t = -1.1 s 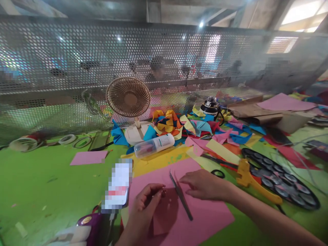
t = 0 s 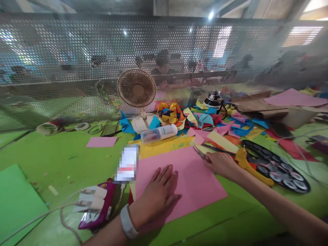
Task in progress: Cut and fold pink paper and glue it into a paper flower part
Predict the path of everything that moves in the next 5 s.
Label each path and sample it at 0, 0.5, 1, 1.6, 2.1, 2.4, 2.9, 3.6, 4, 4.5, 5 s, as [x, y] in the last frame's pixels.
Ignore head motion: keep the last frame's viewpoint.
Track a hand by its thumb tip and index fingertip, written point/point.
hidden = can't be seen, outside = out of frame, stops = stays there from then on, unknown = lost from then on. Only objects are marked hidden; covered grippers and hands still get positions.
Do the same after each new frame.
folded pink paper: [167, 190] [169, 193] [172, 193] [180, 189] [179, 180] [174, 179] [175, 178] [177, 180] [177, 179] stops
left hand: [180, 198]/[180, 173] [180, 207]/[178, 178] [179, 201]/[179, 179] [178, 192]/[183, 181] [173, 190]/[173, 184] [170, 186]/[176, 171] [169, 197]/[180, 181] [169, 198]/[178, 185] [174, 197]/[179, 181] [176, 198]/[177, 179] [174, 198]/[177, 178]
right hand: [207, 159]/[210, 162] [204, 186]/[192, 176] [209, 197]/[194, 178] [199, 180]/[192, 179] unknown

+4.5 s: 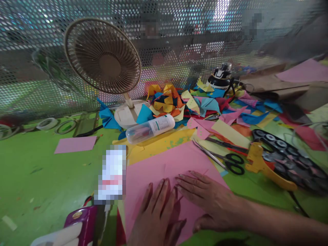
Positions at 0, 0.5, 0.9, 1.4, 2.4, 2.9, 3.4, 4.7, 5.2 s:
folded pink paper: [176, 189] [175, 188] [176, 189] [175, 189] [174, 188] [174, 190] [174, 191] [181, 192] [168, 194]
left hand: [177, 217]/[177, 192] [175, 215]/[177, 191] [174, 215]/[177, 190] [176, 214]/[176, 190] [180, 220]/[177, 192] [179, 220]/[177, 192] [178, 220]/[178, 196] outside/[187, 193] outside/[161, 224]
right hand: [197, 236]/[178, 190] [196, 232]/[177, 188] [196, 233]/[177, 187] [194, 230]/[177, 186] [195, 231]/[177, 192] [195, 234]/[177, 192] [195, 234]/[177, 191] [209, 206]/[200, 174] [200, 191]/[192, 168]

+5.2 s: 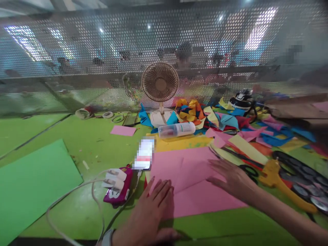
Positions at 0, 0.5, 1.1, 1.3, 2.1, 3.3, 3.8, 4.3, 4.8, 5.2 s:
folded pink paper: [183, 174] [186, 169] [188, 140] [202, 176] [196, 178] [190, 165] stops
left hand: [176, 237]/[176, 190] [179, 200]/[179, 174] [180, 152]/[183, 146] [183, 169]/[193, 164] [179, 196]/[188, 188] [182, 170]/[176, 171] [201, 213]/[204, 179] [199, 210]/[202, 179] unknown
right hand: [210, 182]/[206, 164] [202, 169]/[200, 161] [214, 156]/[212, 155] [217, 157]/[212, 157] [216, 189]/[201, 175] [205, 168]/[215, 174] [204, 167]/[213, 172] [208, 166]/[214, 169] [209, 165]/[212, 165] [203, 210]/[197, 174]

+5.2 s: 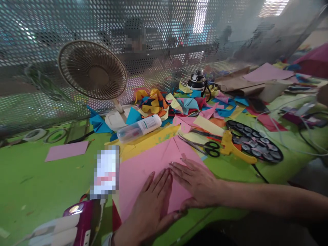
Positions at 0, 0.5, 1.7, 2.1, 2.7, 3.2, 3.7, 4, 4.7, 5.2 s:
folded pink paper: [161, 164] [162, 166] [162, 165] [165, 164] [163, 167] [150, 167] stops
red utility knife: [209, 135] [209, 135] [209, 135] [209, 135] [209, 135] [209, 135] [209, 135] [209, 135] [206, 120] [233, 108]
left hand: [178, 215]/[174, 178] [173, 221]/[171, 180] [171, 203]/[168, 177] [180, 178]/[170, 198] [153, 189]/[138, 213] [163, 184]/[163, 168] [167, 195]/[164, 169] [167, 195]/[164, 169] [169, 199]/[163, 170] [169, 199]/[164, 171]
right hand: [181, 212]/[170, 174] [191, 201]/[181, 169] [178, 178]/[189, 176] [177, 179]/[188, 176] [179, 177]/[190, 176] [191, 153]/[192, 155] [210, 148]/[204, 147] [211, 136]/[207, 134] [207, 124]/[204, 118] [229, 108]/[225, 102]

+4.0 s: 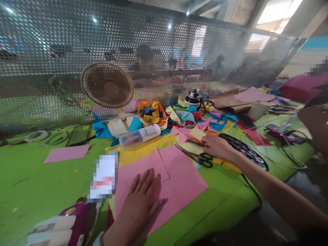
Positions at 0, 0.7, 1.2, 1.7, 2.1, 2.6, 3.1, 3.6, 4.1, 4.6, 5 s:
red utility knife: [203, 145] [201, 132] [221, 123] [175, 168] [178, 165] [180, 163] [182, 175] [180, 178] [178, 181] [181, 180] [177, 182]
right hand: [205, 147]/[202, 145] [202, 135]/[199, 130] [219, 122]/[216, 117] [180, 170]/[177, 162] [183, 166]/[184, 162] [185, 164]/[181, 161] [187, 176]/[180, 171] [189, 179]/[181, 174] [186, 183]/[178, 177] [189, 180]/[181, 175] [184, 183]/[176, 177]

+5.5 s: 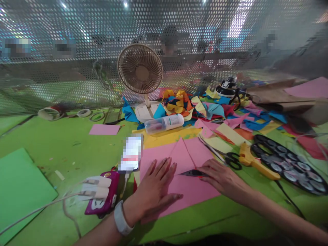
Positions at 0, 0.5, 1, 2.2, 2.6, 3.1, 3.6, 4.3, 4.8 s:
red utility knife: [199, 174] [196, 175] [196, 176] [192, 175] [190, 177] [189, 179] stops
right hand: [204, 177]/[196, 170] [202, 178]/[196, 173] [199, 178]/[194, 174] [197, 180]/[191, 174] [195, 182]/[189, 175] [196, 183]/[190, 178] [192, 185]/[186, 179] [193, 184]/[187, 176] [191, 183]/[186, 176]

